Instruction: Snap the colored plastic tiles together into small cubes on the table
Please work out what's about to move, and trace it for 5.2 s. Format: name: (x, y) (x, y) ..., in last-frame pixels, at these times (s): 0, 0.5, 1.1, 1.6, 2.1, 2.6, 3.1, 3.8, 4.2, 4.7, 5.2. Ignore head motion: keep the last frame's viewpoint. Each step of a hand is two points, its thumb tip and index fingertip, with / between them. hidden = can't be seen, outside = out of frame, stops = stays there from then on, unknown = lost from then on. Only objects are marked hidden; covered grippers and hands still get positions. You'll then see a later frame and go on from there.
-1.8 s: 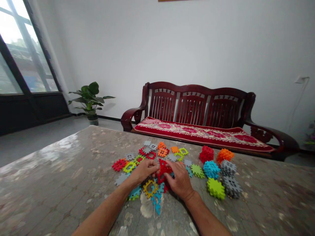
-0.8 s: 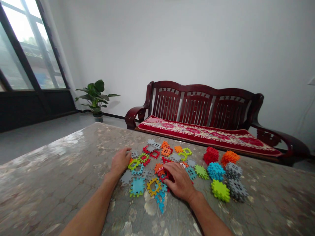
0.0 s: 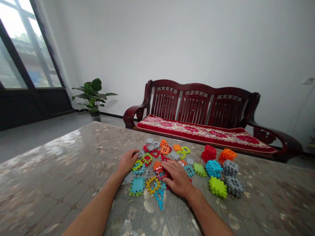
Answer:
red triangular tile: (165, 170) (175, 174) (188, 178) (188, 178) (188, 178) (184, 181) (181, 179) (189, 183) stops
red square tile: hidden hidden hidden hidden hidden hidden (144, 164) (149, 170) (149, 170) (152, 170) (154, 172)
lime green frame tile: (138, 165) (137, 165) (137, 165) (137, 165) (137, 165) (146, 169) (150, 169) (156, 175) stops
left hand: (138, 153)/(140, 152) (138, 153)/(140, 153) (138, 153)/(140, 152) (138, 153)/(140, 152) (138, 154)/(140, 152) (148, 156)/(149, 151) (145, 147)/(145, 144) (155, 150)/(157, 147) (156, 149)/(157, 146) (151, 156)/(152, 152) (154, 158)/(154, 154)
right hand: (163, 179)/(160, 165) (162, 178)/(162, 164) (172, 162)/(173, 151) (213, 150)/(215, 143) (212, 149)/(214, 141) (184, 175)/(183, 164) (185, 174)/(184, 164) (186, 173)/(185, 165) (188, 173)/(185, 166) (191, 172)/(188, 164) (193, 175)/(187, 166)

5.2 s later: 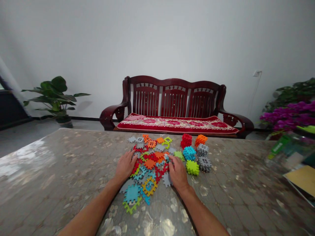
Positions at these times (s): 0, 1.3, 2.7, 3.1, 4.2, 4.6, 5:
yellow square frame tile: (150, 186) (150, 186) (150, 186) (150, 186) (150, 172) (162, 164) (159, 165)
right hand: (172, 163)/(167, 156) (172, 164)/(167, 161) (169, 168)/(163, 169) (168, 166)/(162, 165) (158, 173)/(154, 172) (170, 163)/(168, 162) (168, 164)/(165, 161)

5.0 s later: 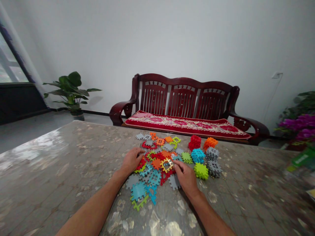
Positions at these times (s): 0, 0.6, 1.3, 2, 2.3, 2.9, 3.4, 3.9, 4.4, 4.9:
yellow square frame tile: (167, 165) (166, 163) (167, 162) (167, 162) (166, 163) (165, 169) (164, 170) (163, 170) (159, 169) hidden
left hand: (142, 154)/(145, 153) (142, 154)/(145, 153) (142, 154)/(145, 153) (139, 154)/(144, 152) (137, 155)/(144, 152) (133, 156)/(141, 152) (157, 165)/(160, 158) (152, 162)/(154, 161) (149, 165)/(149, 161) (142, 180)/(149, 166)
right hand: (175, 165)/(172, 161) (160, 185)/(156, 180) (161, 184)/(161, 177) (162, 182)/(160, 178) (167, 177)/(163, 177) (174, 168)/(169, 167) (173, 168)/(167, 164) (172, 166)/(171, 169) (160, 186)/(156, 176) (156, 184)/(158, 173)

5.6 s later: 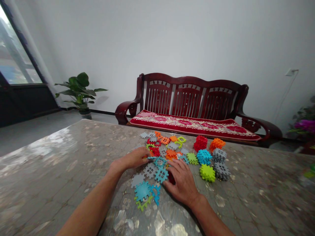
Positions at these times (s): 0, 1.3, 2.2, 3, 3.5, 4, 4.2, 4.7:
blue four-pane window tile: (161, 174) (174, 161) (178, 160) (186, 169) (190, 167) stops
left hand: (148, 161)/(150, 161) (144, 145)/(147, 143) (135, 147)/(137, 146) stops
right hand: (166, 181)/(165, 171) (175, 166)/(176, 155) (181, 165)/(180, 154) (187, 173)/(180, 169) (189, 179)/(186, 167) (190, 180)/(186, 168) (189, 181)/(183, 169) (169, 179)/(166, 167)

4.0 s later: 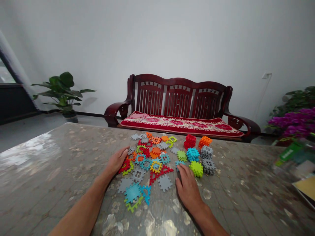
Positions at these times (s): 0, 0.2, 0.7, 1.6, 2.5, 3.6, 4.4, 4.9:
left hand: (127, 150)/(130, 147) (127, 151)/(129, 147) (125, 152)/(127, 148) (126, 152)/(127, 148) (126, 152)/(127, 149) (127, 153)/(127, 149) (149, 144)/(150, 140) (187, 152)/(182, 142)
right hand: (180, 178)/(176, 167) (179, 179)/(173, 168) (160, 179)/(157, 167) (196, 144)/(189, 136) (197, 146)/(188, 137) stops

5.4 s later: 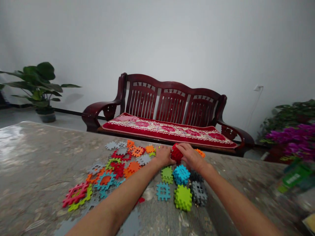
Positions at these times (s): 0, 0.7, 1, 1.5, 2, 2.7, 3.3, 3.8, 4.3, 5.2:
gray tile cube: hidden (198, 173) (198, 173) (198, 173) (198, 173) (198, 170) (197, 168) (196, 166) (195, 164) (198, 166)
left hand: (176, 163)/(171, 151) (176, 161)/(172, 145) (172, 161)/(170, 143) (110, 150)/(105, 138) (66, 164)/(64, 158) (70, 165)/(69, 159) stops
right hand: (183, 158)/(174, 147) (183, 154)/(175, 144) (188, 156)/(181, 144) (211, 196)/(209, 176) (208, 184)/(206, 170) (202, 180)/(201, 164) (198, 176)/(200, 162) (196, 173)/(201, 160) (195, 171)/(200, 158) (204, 176)/(205, 162)

